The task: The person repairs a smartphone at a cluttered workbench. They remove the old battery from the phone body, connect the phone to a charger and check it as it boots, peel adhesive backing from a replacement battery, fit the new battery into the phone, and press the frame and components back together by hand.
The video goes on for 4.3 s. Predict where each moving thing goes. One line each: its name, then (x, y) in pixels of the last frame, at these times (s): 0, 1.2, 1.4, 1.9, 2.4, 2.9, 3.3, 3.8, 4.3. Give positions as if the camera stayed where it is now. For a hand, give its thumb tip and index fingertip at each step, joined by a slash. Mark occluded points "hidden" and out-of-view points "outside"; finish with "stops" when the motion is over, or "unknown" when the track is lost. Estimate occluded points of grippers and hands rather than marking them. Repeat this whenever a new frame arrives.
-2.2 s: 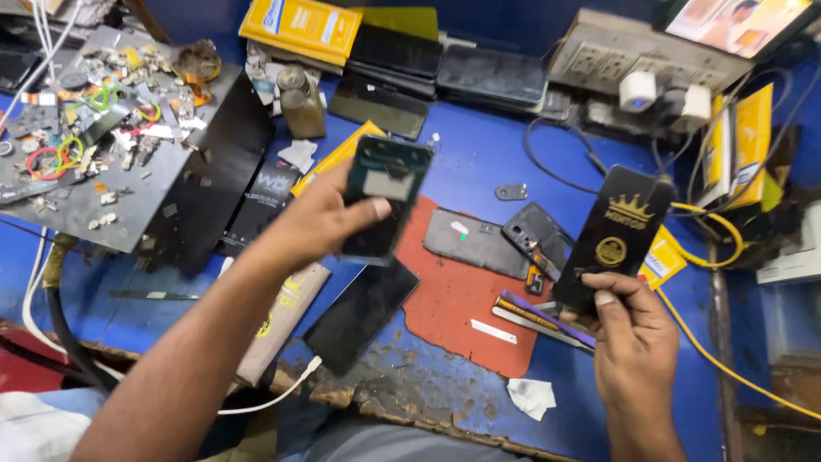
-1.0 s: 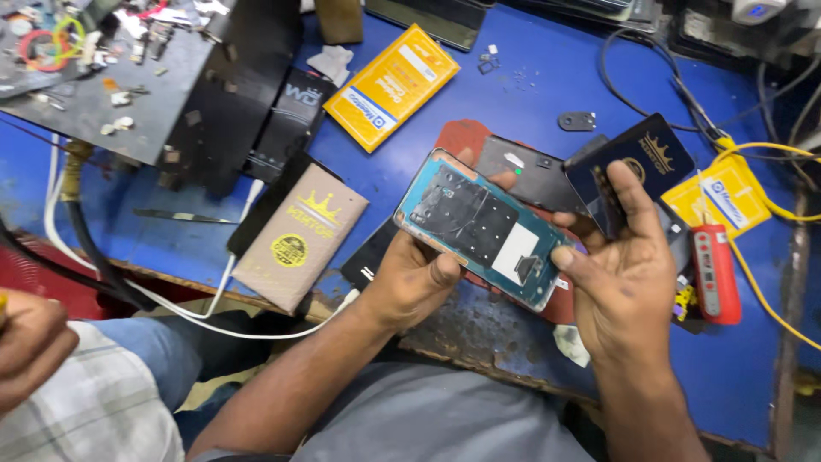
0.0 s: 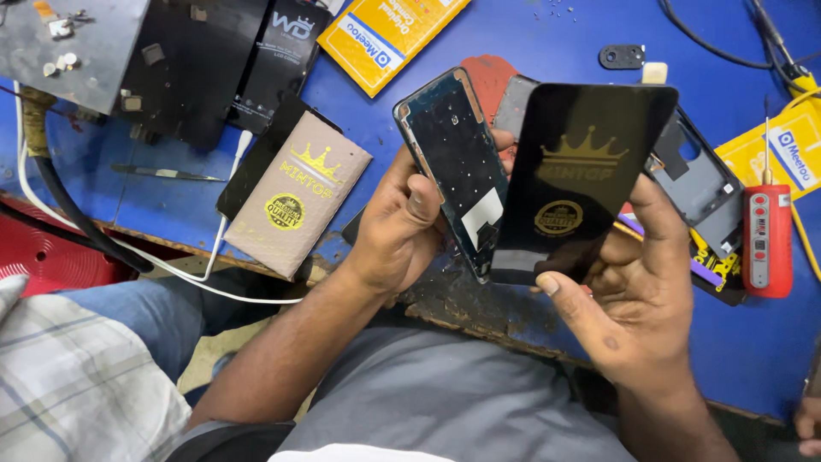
teal phone frame: (455, 173) (426, 195) (412, 199) (439, 215) (475, 226) (484, 256) (481, 256) stops
black MINTOP replacement screen: (580, 184) (555, 175) stops
small thin metal blade: (607, 245) (607, 245) (607, 245) (644, 247) (685, 249) (505, 169) (495, 159) (496, 160) (486, 167)
left hand: (417, 187)/(467, 125) (365, 152)/(461, 156) (351, 160)/(445, 162) (387, 170)/(472, 176) (422, 174)/(512, 197) (450, 197)/(512, 177) (452, 200)/(513, 191) (449, 206)/(508, 202) (450, 199)/(507, 194)
right hand: (545, 274)/(627, 164) (635, 226)/(646, 211) (699, 246)/(705, 240) (589, 262)/(601, 250) (657, 269)/(680, 259) (522, 197)/(525, 173) (511, 190)/(515, 175) (507, 188)/(514, 177) (501, 198)/(504, 182)

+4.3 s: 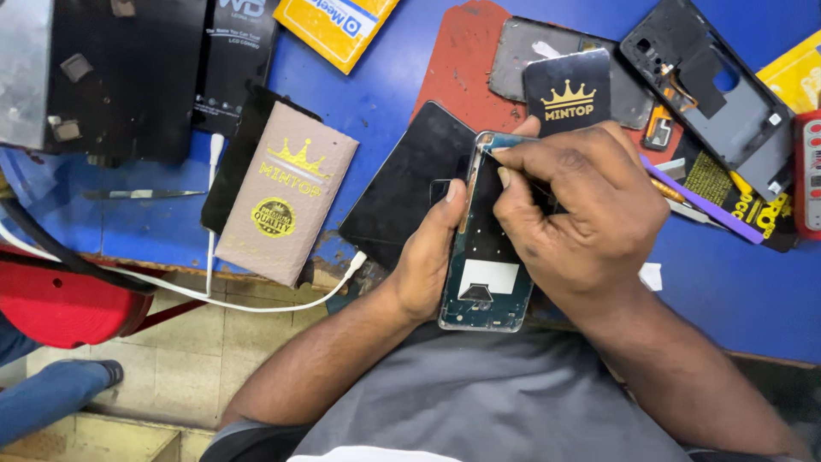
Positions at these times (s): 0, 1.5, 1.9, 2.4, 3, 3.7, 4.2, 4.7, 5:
teal phone frame: (489, 235) (481, 181) (482, 181) (482, 185) (493, 196) (492, 203) (495, 209) (498, 214) (501, 217)
left hand: (453, 177)/(518, 160) (420, 126)/(490, 97) (422, 125)/(492, 92) (424, 130)/(494, 100) (450, 138)/(518, 120) (460, 149)/(523, 138) (465, 155)/(529, 139) (471, 159)/(537, 143) (476, 165)/(537, 153)
right hand: (511, 171)/(513, 153) (459, 278)/(455, 269) (464, 286)/(458, 277) (466, 296)/(451, 280) (479, 291)/(460, 277) (470, 295)/(447, 280) (475, 298)/(450, 285) (471, 300)/(444, 287) (472, 313)/(439, 296)

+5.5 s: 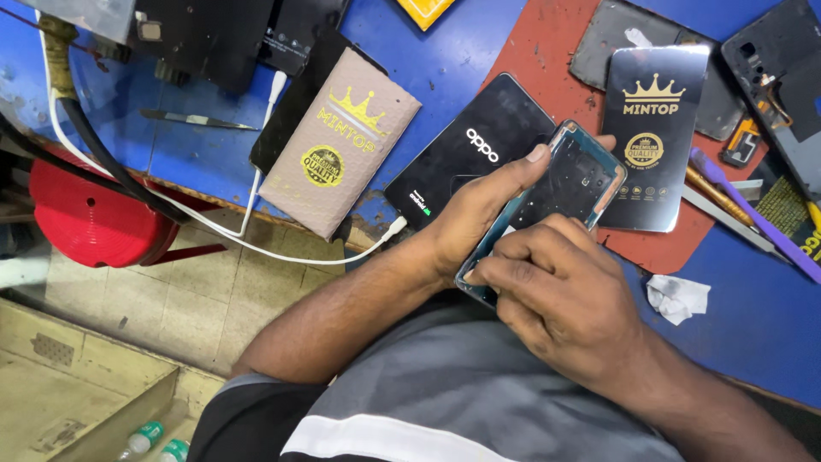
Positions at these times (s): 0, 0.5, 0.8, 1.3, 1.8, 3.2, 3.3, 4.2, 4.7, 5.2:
teal phone frame: (549, 208) (548, 207) (539, 217) (501, 168) (505, 145) (493, 288) (513, 312) (521, 269) (516, 266) (508, 269)
small thin metal blade: hidden hidden hidden (629, 261) (640, 280) hidden hidden hidden hidden hidden
left hand: (541, 146)/(604, 148) (543, 142)/(608, 147) (538, 147)/(605, 152) (463, 96)/(550, 100) (424, 70)/outside (499, 240)/(430, 105) (484, 211)/(495, 127) (513, 187)/(577, 179) (513, 186)/(580, 182) (506, 187)/(573, 183)
right hand: (500, 292)/(477, 268) (503, 288)/(482, 269) (511, 311)/(485, 290) (655, 267)/(653, 256) (662, 302)/(659, 281) (631, 271)/(626, 228) (632, 287)/(624, 243) (565, 212)/(572, 190) (559, 209)/(560, 186) (547, 223)/(542, 203)

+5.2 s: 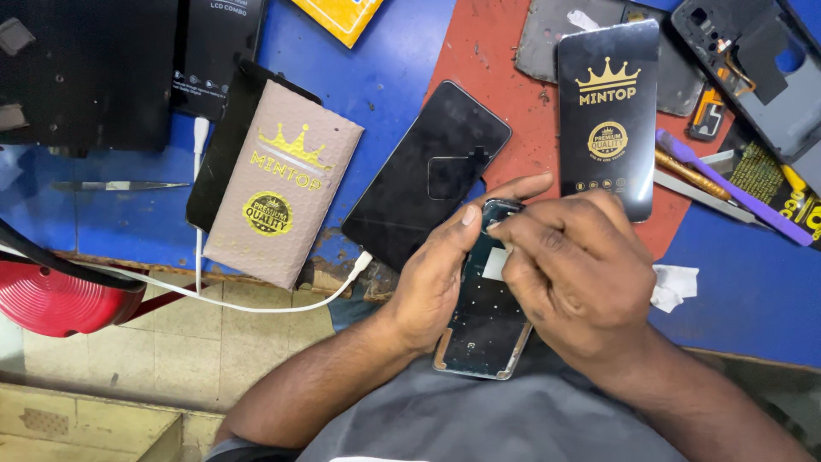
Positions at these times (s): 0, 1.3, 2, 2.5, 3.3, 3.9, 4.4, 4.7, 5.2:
teal phone frame: (488, 293) (491, 272) (495, 263) (496, 256) (498, 234) (500, 235) (487, 237) (497, 267) (521, 275)
left hand: (470, 206)/(541, 187) (448, 181)/(529, 178) (441, 167)/(529, 172) (438, 147)/(518, 164) (431, 120)/(515, 139) (447, 124)/(531, 144) (423, 121)/(518, 137) (436, 156)/(548, 118) (464, 191)/(515, 165)
right hand: (521, 237)/(511, 220) (478, 295)/(472, 278) (481, 296)/(472, 284) (472, 322)/(463, 310) (476, 319)/(466, 309) (482, 352)/(461, 337) (649, 288)/(618, 281) (717, 245)/(719, 227) (640, 228)/(618, 188)

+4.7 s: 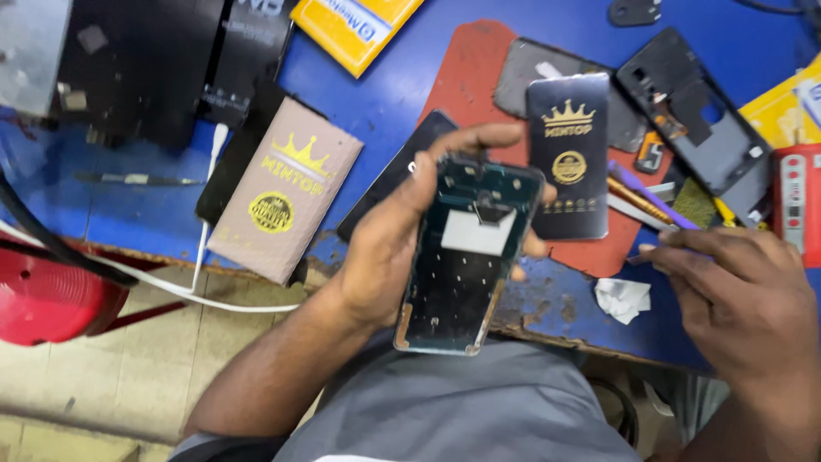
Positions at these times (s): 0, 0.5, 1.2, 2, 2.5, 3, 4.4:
teal phone frame: (467, 254) (491, 276) (542, 272) (419, 219) (375, 230) (501, 267) (487, 226)
black MINTOP replacement screen: (568, 157) (568, 157) (568, 157) (565, 160) (653, 141) (647, 192) (544, 228)
small thin metal blade: (636, 259) hidden hidden hidden hidden hidden (672, 255)
left hand: (419, 153)/(512, 135) (442, 192)/(488, 182) (574, 396)/(655, 361) (428, 262)/(396, 106) (354, 199)/(389, 122) (537, 279)/(541, 196) (481, 169)/(524, 122)
right hand: (662, 263)/(662, 246) (592, 238)/(575, 205) (565, 248)/(558, 213) (549, 202)/(631, 111) (649, 189)/(638, 153) (606, 275)/(647, 184) (545, 303)/(582, 199)

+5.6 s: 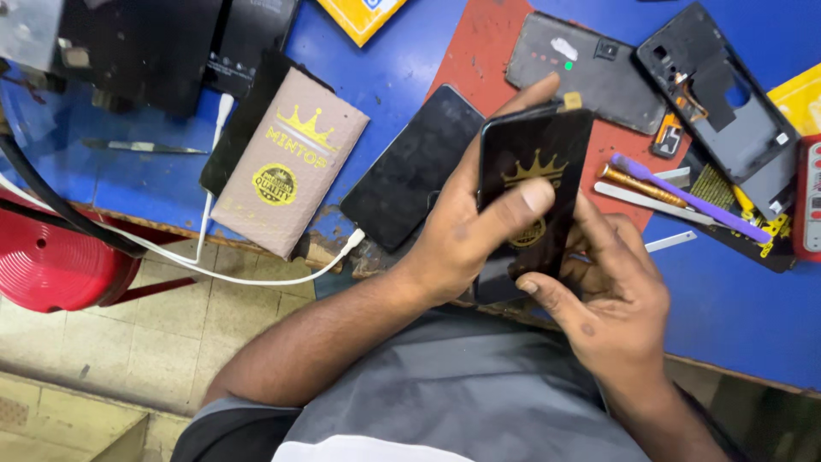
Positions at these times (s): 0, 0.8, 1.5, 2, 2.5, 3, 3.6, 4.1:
teal phone frame: (485, 205) (491, 149) (468, 192) (490, 232) (499, 223) (487, 192) hidden hidden
black MINTOP replacement screen: (530, 208) (527, 210) (518, 189) (542, 189) (554, 187) (539, 179) (548, 178) (556, 155)
left hand: (530, 186)/(538, 106) (541, 210)/(550, 111) (524, 153)/(526, 81) (478, 110)/(535, 69) (479, 111)/(549, 75) (454, 90)/(548, 73) (487, 96)/(556, 62) (510, 96)/(575, 42)
right hand: (526, 278)/(573, 193) (527, 275)/(577, 194) (543, 262)/(569, 169) (562, 250)/(576, 175) (569, 252)/(583, 172) (566, 249)/(585, 170) (559, 243)/(582, 166) (559, 242)/(593, 167)

